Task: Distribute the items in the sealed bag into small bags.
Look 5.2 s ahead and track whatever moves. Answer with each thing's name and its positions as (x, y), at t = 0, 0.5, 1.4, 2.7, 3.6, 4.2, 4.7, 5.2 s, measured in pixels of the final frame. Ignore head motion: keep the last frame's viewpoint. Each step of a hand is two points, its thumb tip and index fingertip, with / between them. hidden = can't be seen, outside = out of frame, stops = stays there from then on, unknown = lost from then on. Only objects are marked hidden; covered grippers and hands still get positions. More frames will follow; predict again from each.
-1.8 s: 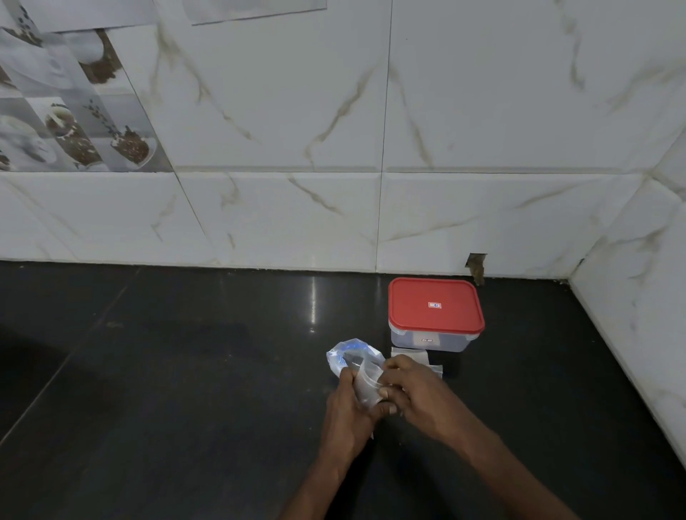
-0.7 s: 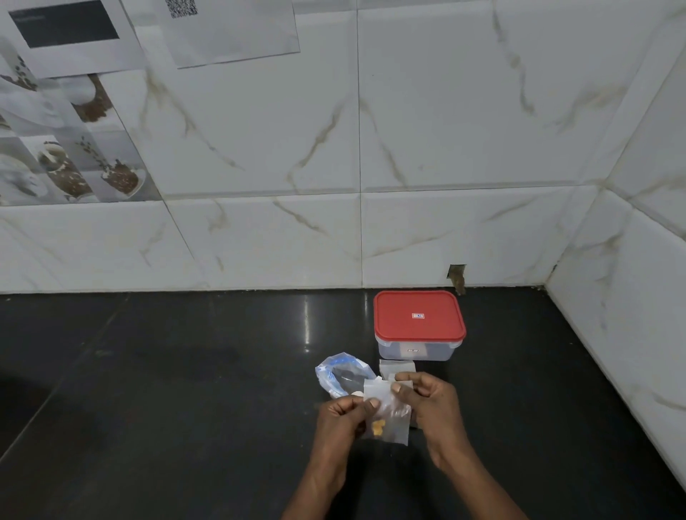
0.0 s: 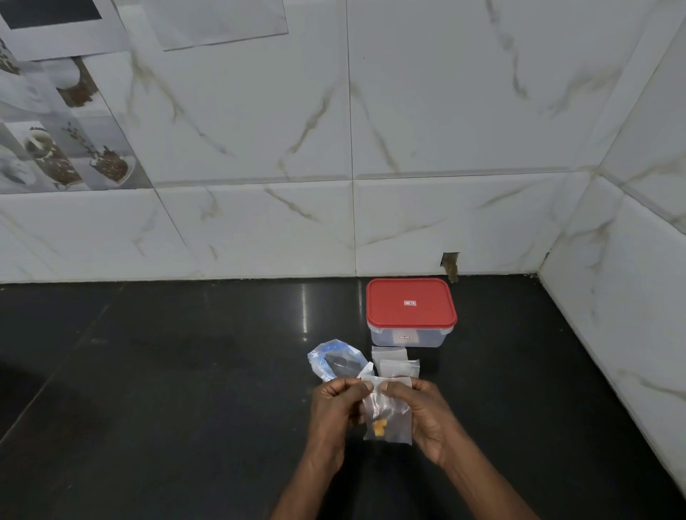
small clear bag with orange pieces: (388, 410) (397, 417) (400, 423) (349, 419) (377, 417) (383, 416) (417, 397) (405, 395)
left hand: (374, 388)/(372, 396) (378, 399)/(379, 404) (382, 404)/(386, 403) (360, 402)/(364, 399) (368, 394)/(375, 398) (369, 396)/(370, 407) (352, 387)/(356, 385) (304, 365)/(304, 373)
right hand: (381, 392)/(377, 386) (384, 396)/(383, 396) (392, 399)/(388, 399) (364, 402)/(361, 403) (391, 394)/(387, 395) (394, 395)/(389, 402) (422, 396)/(416, 392) (413, 398)/(428, 379)

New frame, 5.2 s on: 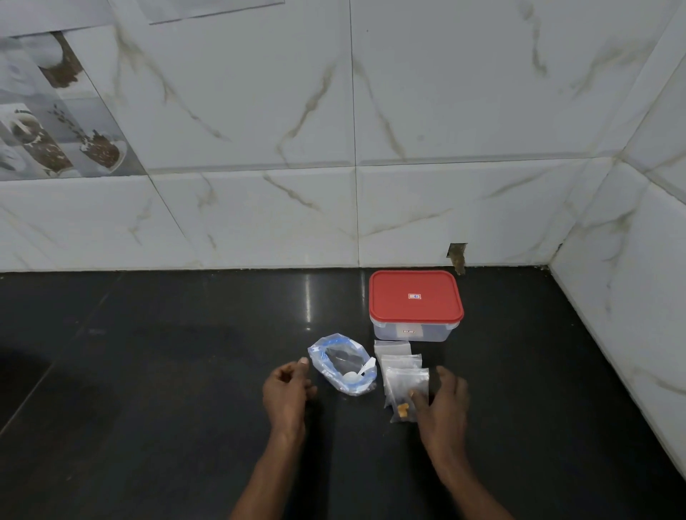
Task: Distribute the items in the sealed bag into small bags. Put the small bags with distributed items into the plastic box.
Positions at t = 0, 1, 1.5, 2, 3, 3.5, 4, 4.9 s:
large zip bag with blue seal: (343, 365) (343, 368) (344, 368) (347, 370) (334, 356) (358, 355) (363, 344) (358, 335)
white plastic measuring spoon: (360, 372) (355, 369) (351, 364) (449, 372) (445, 378) stops
left hand: (304, 361)/(304, 368) (318, 353)/(314, 355) (318, 359)/(316, 364) (321, 366)/(318, 366) (314, 353)/(314, 350) (337, 354)/(337, 358) (339, 334)/(346, 340) (339, 327)/(343, 333)
right hand: (416, 396)/(432, 375) (366, 368)/(355, 355) (377, 368)/(374, 373) (458, 401)/(459, 393) (353, 349)/(355, 356) (386, 341)/(383, 327) (381, 331)/(376, 332) (383, 334)/(372, 333)

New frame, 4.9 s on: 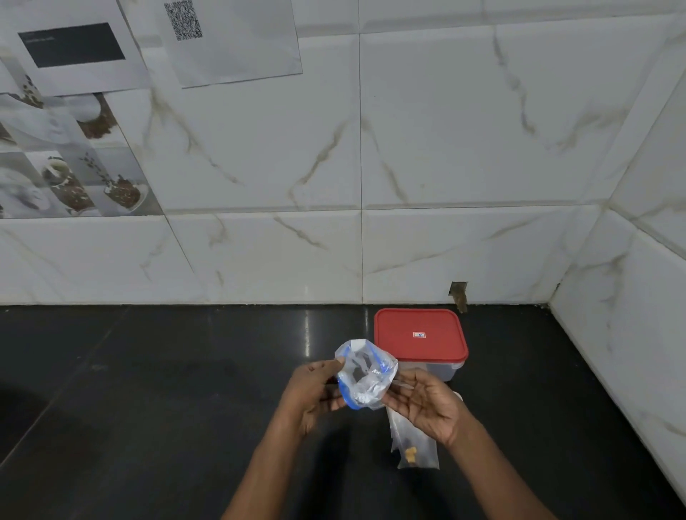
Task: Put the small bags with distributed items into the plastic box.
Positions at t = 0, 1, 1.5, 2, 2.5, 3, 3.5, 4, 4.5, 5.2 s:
large zip bag with blue seal: (366, 374) (370, 390) (375, 382) (374, 392) (367, 396) (373, 387) (387, 384) (395, 382) (388, 369) (371, 336)
left hand: (346, 366)/(350, 372) (334, 392)/(338, 385) (363, 389)/(349, 367) (358, 388)/(344, 380) (354, 381)/(353, 374) (347, 399)/(339, 382) (324, 381)/(327, 376) (334, 388)/(341, 390) (361, 389)/(364, 384) (349, 360)/(342, 354)
right hand: (391, 374)/(379, 373) (404, 379)/(404, 378) (408, 393)/(400, 381) (415, 383)/(407, 379) (364, 378)/(369, 346) (394, 324)/(393, 325) (404, 312)/(406, 320) (413, 306)/(415, 317) (424, 309)/(421, 323) (428, 346)/(428, 342)

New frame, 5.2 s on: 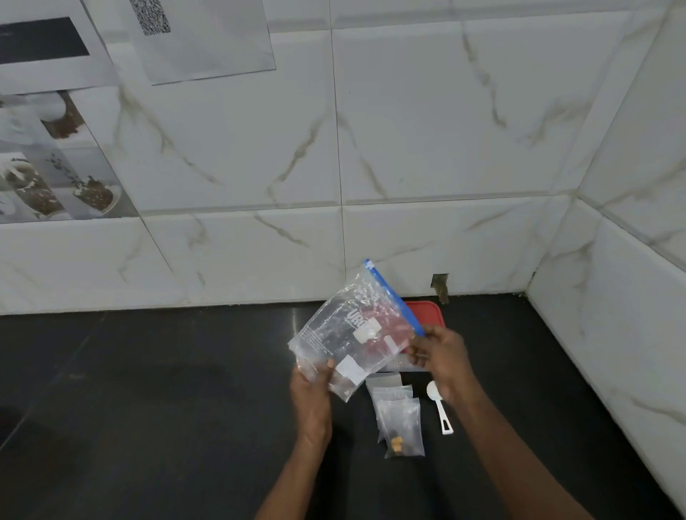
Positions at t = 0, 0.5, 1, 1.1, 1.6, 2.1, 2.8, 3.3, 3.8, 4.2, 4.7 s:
large zip bag with blue seal: (355, 330) (367, 346) (385, 361) (384, 361) (389, 353) (385, 349) (379, 368) (364, 362) (370, 340) (396, 309) (374, 313)
left hand: (334, 355)/(327, 349) (355, 373)/(342, 354) (343, 396)/(338, 387) (344, 397)/(339, 388) (354, 391)/(350, 373) (353, 392)/(360, 374) (364, 352)/(348, 313) (357, 318)/(356, 308) (369, 296)/(370, 282) (343, 305)/(342, 274) (347, 344)/(351, 312)
right hand: (411, 337)/(411, 333) (389, 360)/(384, 356) (395, 417)/(412, 383) (406, 419)/(418, 387) (434, 389)/(424, 375) (429, 391)/(425, 377) (421, 376)/(414, 367) (439, 360)/(425, 351) (404, 357)/(401, 332) (425, 306)/(421, 297) (411, 355)/(405, 329)

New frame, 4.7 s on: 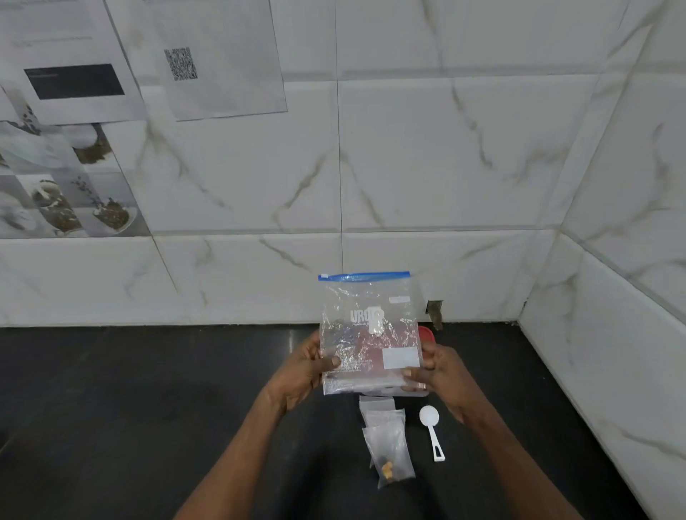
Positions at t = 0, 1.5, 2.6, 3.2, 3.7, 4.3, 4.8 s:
large zip bag with blue seal: (369, 333) (374, 363) (359, 354) (352, 352) (343, 315) (312, 370) (319, 361)
left hand: (342, 363)/(347, 332) (336, 324)/(340, 328) (345, 304)/(352, 304) (309, 300)/(318, 305) (287, 281)/(295, 284) (278, 340)/(277, 330) (295, 368)/(278, 352)
right hand: (403, 375)/(398, 349) (405, 323)/(406, 313) (361, 295)/(355, 292) (411, 301)/(408, 300) (374, 359)/(371, 350) (342, 404)/(340, 400) (342, 391)/(342, 394)

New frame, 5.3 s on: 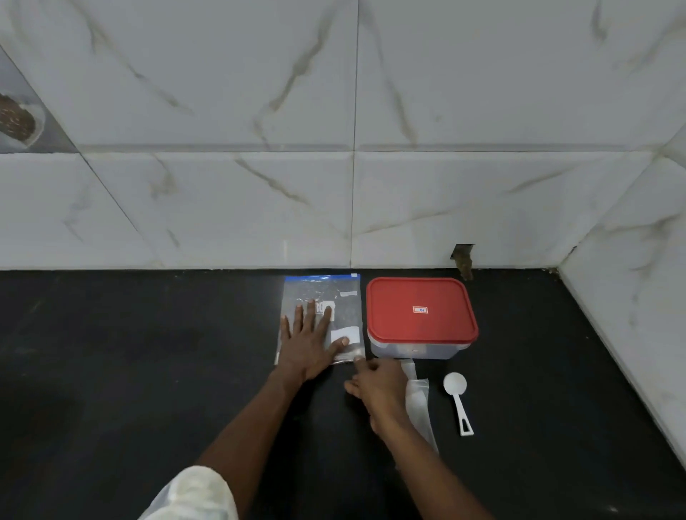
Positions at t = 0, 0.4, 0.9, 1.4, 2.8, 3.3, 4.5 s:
small clear bag with orange pieces: (421, 422) (421, 422) (421, 422) (421, 422) (421, 422) (412, 426) (420, 392)
red plastic box lid: (421, 310) (421, 310) (422, 311) (424, 306) (321, 408) stops
small clear zip bag: (418, 390) (418, 390) (418, 390) (418, 390) (418, 390) (410, 398) (422, 373)
left hand: (346, 336)/(327, 304) (346, 327)/(336, 306) (363, 328)/(371, 329) (376, 323)/(373, 324) (266, 408)/(265, 400) (408, 430)/(400, 407) (418, 407)/(412, 394)
right hand: (366, 360)/(360, 369) (420, 374)/(411, 381) (485, 329)/(475, 335) (484, 314)/(480, 326) (424, 445)/(428, 443) (421, 424)/(428, 419) (424, 394)/(423, 395)

